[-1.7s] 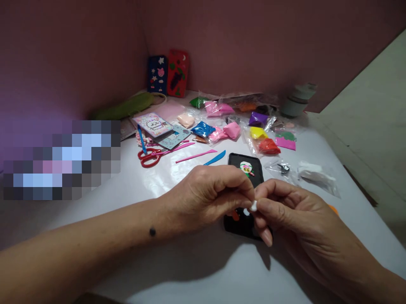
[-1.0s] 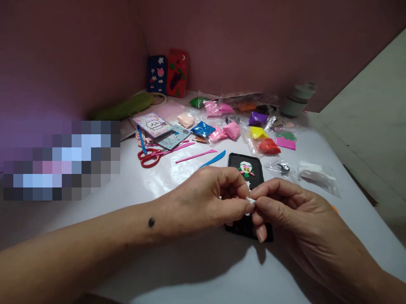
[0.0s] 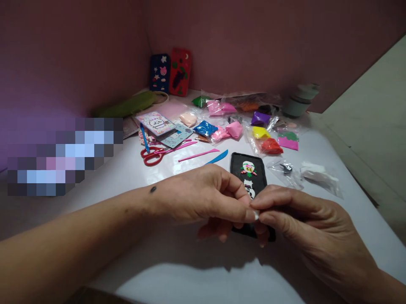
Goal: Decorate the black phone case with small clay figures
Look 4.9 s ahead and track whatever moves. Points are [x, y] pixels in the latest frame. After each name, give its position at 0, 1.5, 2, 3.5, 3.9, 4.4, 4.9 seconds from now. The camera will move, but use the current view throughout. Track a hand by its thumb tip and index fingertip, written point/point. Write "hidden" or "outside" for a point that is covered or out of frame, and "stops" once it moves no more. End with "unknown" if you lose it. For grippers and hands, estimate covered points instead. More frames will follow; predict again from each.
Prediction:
small white clay piece: [256, 215] [255, 204] [257, 200] [254, 200] stops
left hand: [267, 219]/[249, 221] [260, 213]/[250, 214] [265, 207]/[255, 211] [254, 205]/[250, 210] [250, 206]/[247, 211] [250, 205]/[248, 210] [252, 206]/[251, 207]
right hand: [256, 213]/[252, 210] [253, 208]/[253, 210] [254, 204]/[255, 202] [251, 203]/[252, 204] [250, 205]/[250, 209] [250, 205]/[250, 202] [248, 207]/[253, 205]

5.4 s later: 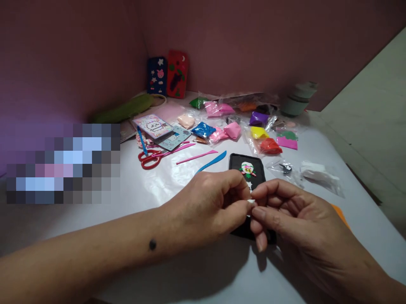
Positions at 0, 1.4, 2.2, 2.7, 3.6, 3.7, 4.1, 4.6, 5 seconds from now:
small white clay piece: [252, 202] [241, 203] [242, 202] [241, 201] [242, 213] [242, 215] stops
left hand: [246, 207]/[247, 211] [240, 208]/[238, 215] [245, 218]/[242, 228] [241, 219]/[244, 229] [235, 214]/[235, 225] [234, 214]/[235, 225] [234, 216]/[233, 227] [235, 216]/[231, 225] [225, 214]/[235, 221]
right hand: [248, 203]/[251, 201] [259, 212]/[248, 201] [250, 222]/[235, 197] [251, 221]/[233, 196] [271, 200]/[259, 187] [271, 199]/[260, 188] [270, 198]/[259, 190] [268, 197]/[257, 191] [267, 206]/[255, 199]

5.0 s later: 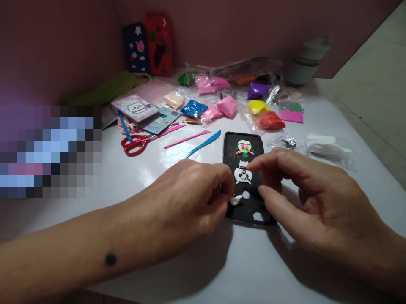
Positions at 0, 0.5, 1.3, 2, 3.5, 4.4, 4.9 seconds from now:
black phone case: [247, 176] [247, 176] [247, 176] [247, 176] [248, 178] [248, 157] [252, 148]
small white clay piece: [236, 200] [236, 201] [234, 201] [233, 201] [235, 202] [236, 177] [231, 168]
left hand: [218, 198]/[230, 205] [220, 199]/[226, 208] [215, 183]/[216, 191] [217, 182]/[215, 191] [220, 180]/[217, 193] [216, 161]/[220, 170] [223, 170]/[226, 170]
right hand: [266, 187]/[251, 179] [250, 196]/[242, 206] [251, 195]/[238, 203] [244, 196]/[231, 207] [268, 162]/[271, 161] [262, 182]/[242, 148] [251, 179]/[255, 148]

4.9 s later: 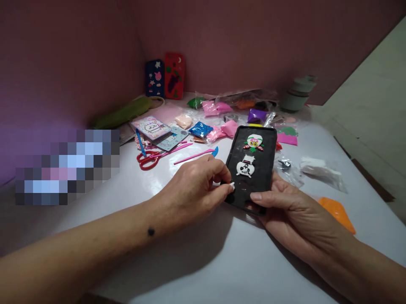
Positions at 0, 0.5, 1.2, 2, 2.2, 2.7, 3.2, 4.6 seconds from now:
right hand: [249, 196]/[252, 169] [248, 196]/[250, 171] [248, 197]/[247, 170] [249, 197]/[247, 170] [249, 197]/[243, 168] [249, 196]/[246, 168] [248, 200]/[246, 169] [249, 200]/[247, 172]

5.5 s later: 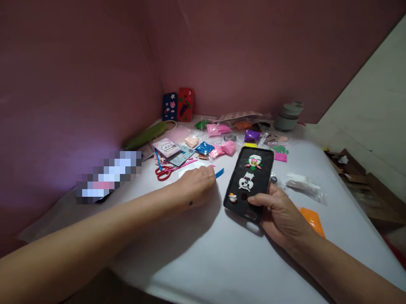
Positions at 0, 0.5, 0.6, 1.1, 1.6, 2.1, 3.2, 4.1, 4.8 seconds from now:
black phone case: [250, 182] [249, 178] [250, 176] [254, 173] stops
small white clay piece: [233, 198] [230, 188] [231, 187] [232, 184] stops
blue plastic sculpting knife: [218, 174] [210, 144] [214, 156] [208, 185] [209, 205] [212, 206] [211, 204] [213, 205] [200, 186]
left hand: [214, 187]/[212, 179] [218, 163]/[219, 164] [223, 170]/[226, 176] [221, 187]/[231, 189] [225, 193]/[229, 197] [225, 193]/[232, 195] [225, 193]/[232, 195] [227, 193]/[234, 196] [222, 186]/[227, 187]
right hand: [247, 198]/[248, 181] [245, 189]/[245, 174] [245, 185]/[244, 175] [244, 183]/[245, 175] [244, 184]/[245, 168] [243, 184]/[245, 171] [243, 185]/[245, 176] [243, 186]/[245, 176] [245, 184]/[248, 172]

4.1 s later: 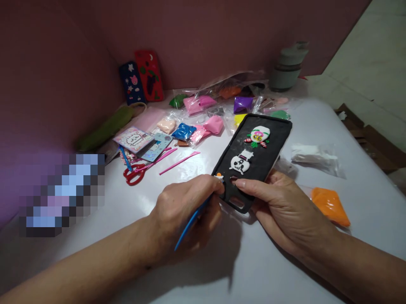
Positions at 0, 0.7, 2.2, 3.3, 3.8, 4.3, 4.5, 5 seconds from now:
black phone case: [250, 161] [250, 163] [248, 165] [224, 198] [213, 215] stops
small white clay piece: [220, 178] [223, 178] [225, 180] [220, 218] [217, 231] stops
blue plastic sculpting knife: [195, 217] [167, 199] [186, 216] [152, 147] [167, 163] [171, 197] [180, 200] [189, 199]
left hand: [212, 196]/[223, 199] [202, 191]/[210, 193] [206, 197]/[215, 200] [183, 147]/[184, 171] [193, 172]/[180, 201] [192, 209]/[175, 237] [200, 217]/[189, 236] [210, 225]/[200, 227]
right hand: [235, 181]/[237, 168] [238, 177]/[240, 159] [235, 179]/[237, 161] [223, 195]/[223, 184] [242, 228]/[232, 214] [226, 231]/[212, 239] [222, 229]/[207, 237] [230, 228]/[211, 237]

